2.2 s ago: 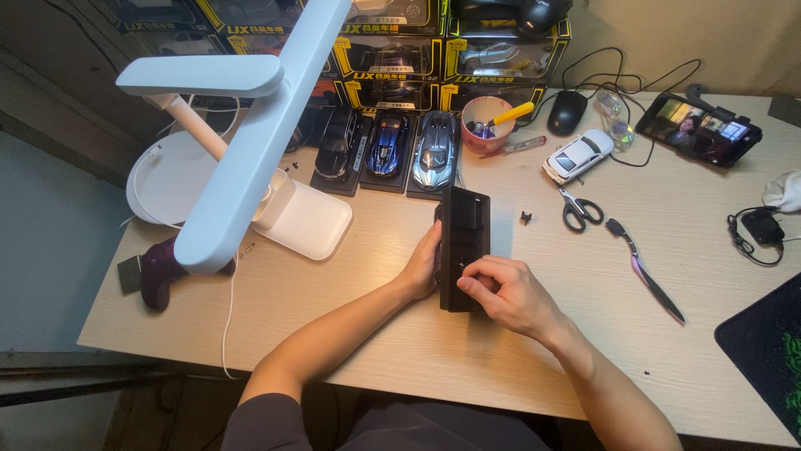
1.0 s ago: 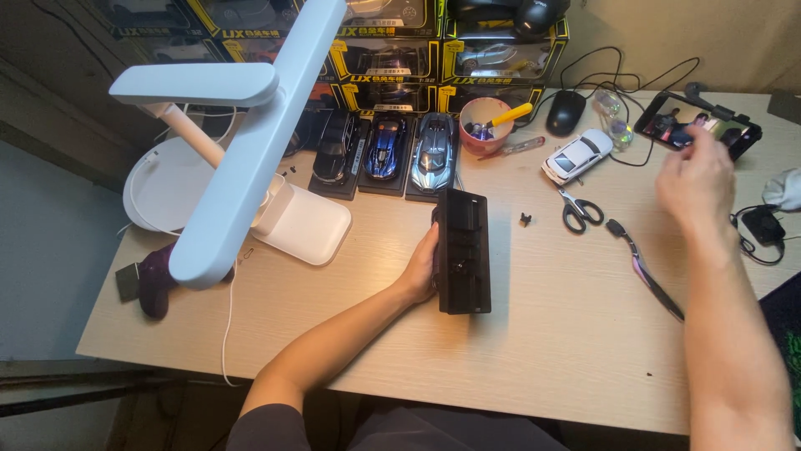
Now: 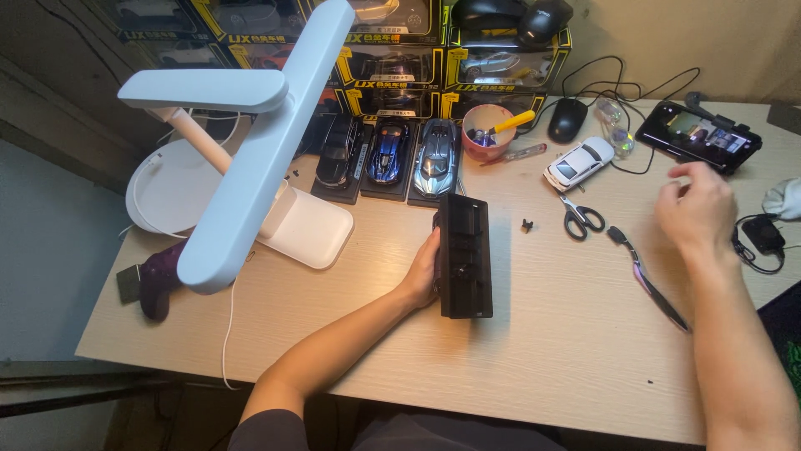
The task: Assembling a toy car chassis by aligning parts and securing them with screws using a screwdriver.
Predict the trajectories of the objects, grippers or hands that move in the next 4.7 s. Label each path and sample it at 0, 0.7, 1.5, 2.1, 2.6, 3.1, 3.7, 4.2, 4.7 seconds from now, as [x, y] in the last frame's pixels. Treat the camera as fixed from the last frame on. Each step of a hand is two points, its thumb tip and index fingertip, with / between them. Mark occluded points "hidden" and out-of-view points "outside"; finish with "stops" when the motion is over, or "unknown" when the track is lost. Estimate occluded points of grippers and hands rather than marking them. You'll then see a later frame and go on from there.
black rectangular display base: [466, 256] [464, 255] [462, 253] [462, 250] [449, 245] [478, 259] [511, 216] [491, 220] [492, 215]
dark purple toy car with black chassis: [437, 252] [436, 253] [435, 250] [431, 252] [437, 250] [444, 249] [431, 249] [432, 250] [414, 240]
small black screw with retaining clip: [462, 269] [461, 267] [461, 265] [488, 240] [536, 229] stops
left hand: [441, 227]/[468, 229] [437, 234]/[453, 230] [437, 228]/[456, 235] [441, 220]/[470, 224] [434, 219]/[465, 221] [463, 245]/[454, 226] [398, 221]/[449, 232] [394, 222]/[451, 232] [372, 207]/[434, 222]
right hand: [679, 188]/[673, 176] [458, 288]/[457, 265] [466, 259]/[459, 262] [493, 235]/[490, 233] [544, 223]/[543, 224] [434, 299]/[459, 221] [513, 224]/[533, 197] [494, 233]/[515, 206] [455, 255]/[453, 244]

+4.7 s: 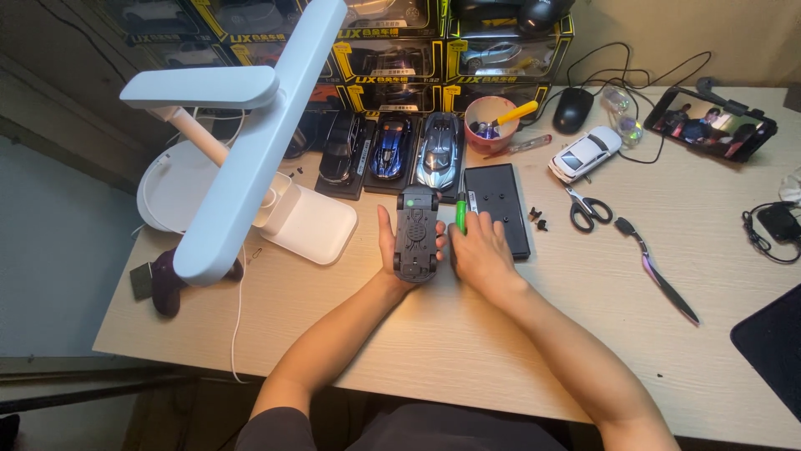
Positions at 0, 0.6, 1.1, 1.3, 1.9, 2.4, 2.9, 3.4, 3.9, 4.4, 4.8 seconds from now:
dark purple toy car with black chassis: [417, 234] [432, 232] [438, 234] [436, 232] [440, 233] [436, 231] [443, 235] stops
green-handled screwdriver: [461, 212] [485, 199] [456, 214] [446, 213] [450, 213] [447, 213] [462, 220] [475, 218] [459, 223] [449, 222] [458, 220]
left hand: [375, 203]/[437, 216] [402, 204]/[449, 220] [420, 204]/[460, 219] [418, 203]/[456, 216] [422, 203]/[460, 220] [419, 202]/[457, 217] [429, 206]/[464, 224] stops
right hand: [460, 249]/[458, 238] [512, 190]/[519, 183] [489, 213]/[487, 209] [487, 214]/[484, 208] [484, 216]/[484, 210] [481, 215]/[482, 209] [477, 220]/[493, 226] [479, 230]/[481, 198] [493, 217]/[501, 196] [489, 221]/[499, 195] [491, 215]/[505, 188]

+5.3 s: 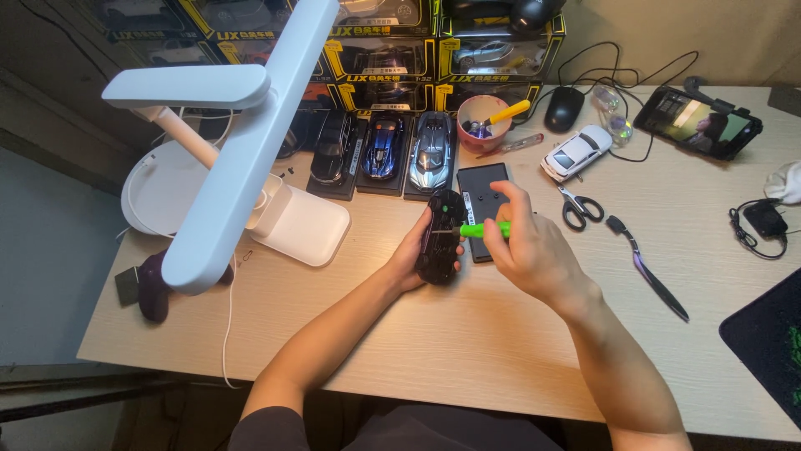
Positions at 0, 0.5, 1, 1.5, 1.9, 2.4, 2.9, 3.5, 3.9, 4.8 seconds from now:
right hand: [491, 218]/[492, 189] [476, 239]/[497, 182] [497, 216]/[497, 185] [476, 242]/[491, 192] [484, 223]/[504, 186] [491, 213]/[494, 198] [485, 237]/[495, 199] [486, 236]/[495, 202] [473, 243]/[501, 191] [483, 235]/[503, 215]

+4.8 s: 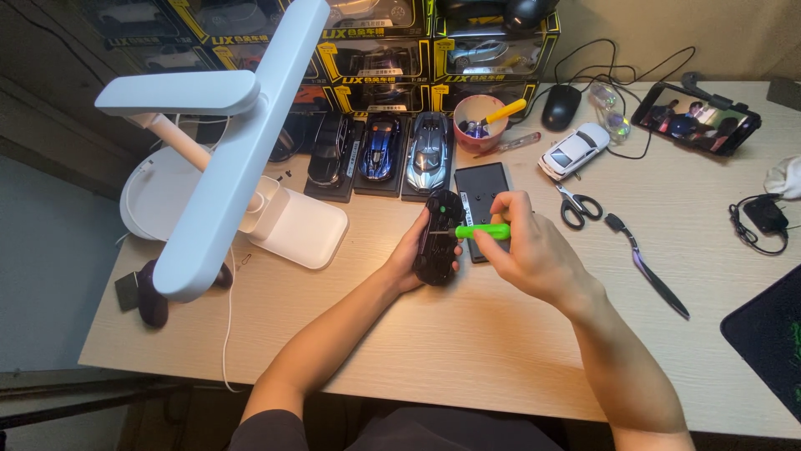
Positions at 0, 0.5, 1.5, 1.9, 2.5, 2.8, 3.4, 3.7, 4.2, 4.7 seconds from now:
dark purple toy car with black chassis: [439, 238] [438, 236] [437, 240] [436, 241] [423, 232] [416, 232] [409, 231] [410, 233] [411, 231] [418, 237]
green-handled screwdriver: [471, 232] [480, 221] [496, 196] [494, 197] [500, 219] [497, 233] [492, 230] [494, 237] [487, 226] [493, 223]
left hand: [427, 207]/[460, 228] [423, 205]/[459, 224] [430, 218]/[456, 218] [431, 220]/[448, 212] [432, 241]/[430, 188] [426, 250]/[423, 194] [423, 251]/[413, 191] [426, 254]/[414, 196] [428, 247]/[418, 191] [432, 244]/[427, 193]
right hand: [480, 236]/[499, 215] [494, 211]/[498, 210] [514, 196]/[519, 192] [514, 194]/[517, 192] [528, 213]/[534, 246] [519, 219]/[548, 264] [507, 216]/[532, 259] [507, 223]/[539, 270] [505, 225]/[513, 254] [492, 215]/[497, 217]

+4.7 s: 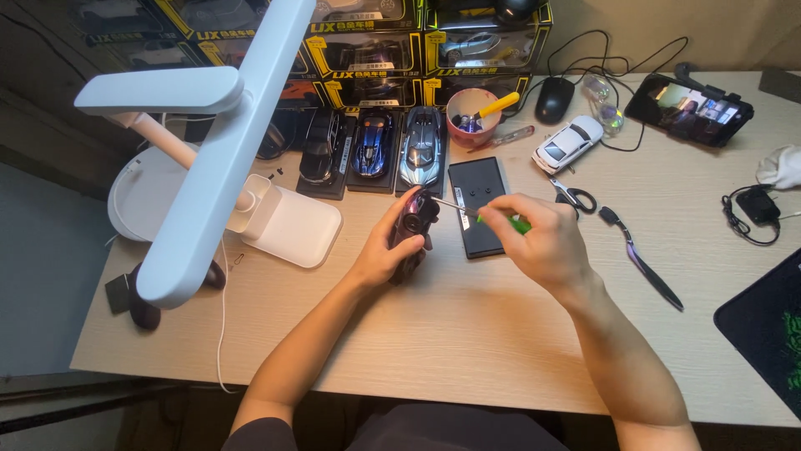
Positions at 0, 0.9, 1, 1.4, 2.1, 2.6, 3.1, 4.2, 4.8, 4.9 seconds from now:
dark purple toy car with black chassis: [412, 233] [401, 230] [398, 230] [394, 228] [396, 229] [396, 228] [395, 231] stops
green-handled screwdriver: [487, 218] [479, 233] [479, 225] [472, 224] [473, 230] [471, 225] [469, 223] [474, 223] [481, 226] [483, 223]
left hand: [426, 240]/[420, 188] [419, 240]/[416, 187] [420, 244]/[416, 188] [410, 235]/[406, 186] [412, 236]/[413, 185] [407, 231]/[407, 185] [408, 230]/[407, 184] [405, 231]/[407, 183] [405, 244]/[405, 184] [405, 243]/[405, 182]
right hand: [486, 210]/[491, 211] [487, 232]/[476, 264] [487, 232]/[470, 237] [486, 219]/[470, 241] [491, 244]/[487, 265] [491, 233]/[477, 239] [481, 218]/[477, 226] [492, 226]/[484, 234] [500, 226]/[489, 232] [494, 229]/[487, 218]

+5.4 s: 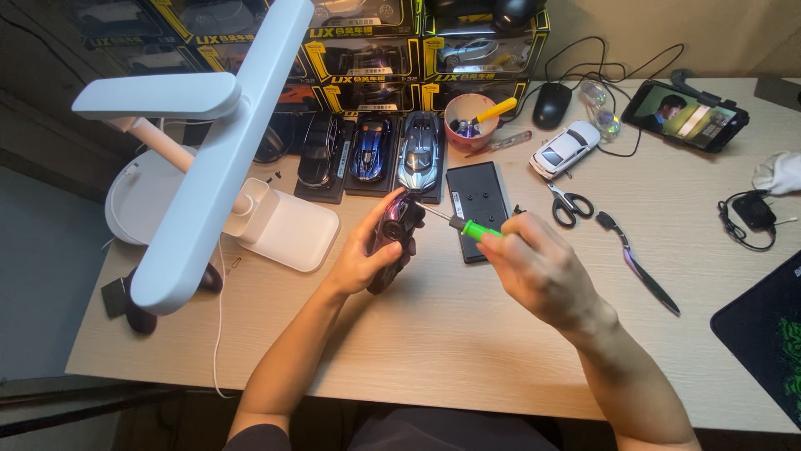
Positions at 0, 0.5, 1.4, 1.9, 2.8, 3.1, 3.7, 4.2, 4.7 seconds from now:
dark purple toy car with black chassis: [393, 239] [393, 238] [392, 249] [403, 235] [415, 239] [415, 239] [421, 245] stops
green-handled screwdriver: [473, 231] [473, 228] [517, 219] [488, 247] [484, 257] [483, 256] [486, 263] [475, 259] [484, 260]
left hand: [400, 245]/[402, 188] [400, 243]/[401, 188] [358, 227]/[416, 212] [387, 212]/[421, 210] [404, 220]/[435, 223] [404, 221]/[435, 221] [418, 235]/[435, 220] [414, 227]/[435, 220] [412, 227]/[433, 219]
right hand: [488, 238]/[486, 242] [487, 231]/[489, 246] [523, 228]/[528, 226] [498, 255]/[493, 250] [496, 264]/[490, 260] [495, 265]/[490, 260] [503, 270]/[491, 276] [496, 265]/[480, 262] [493, 275]/[506, 245]

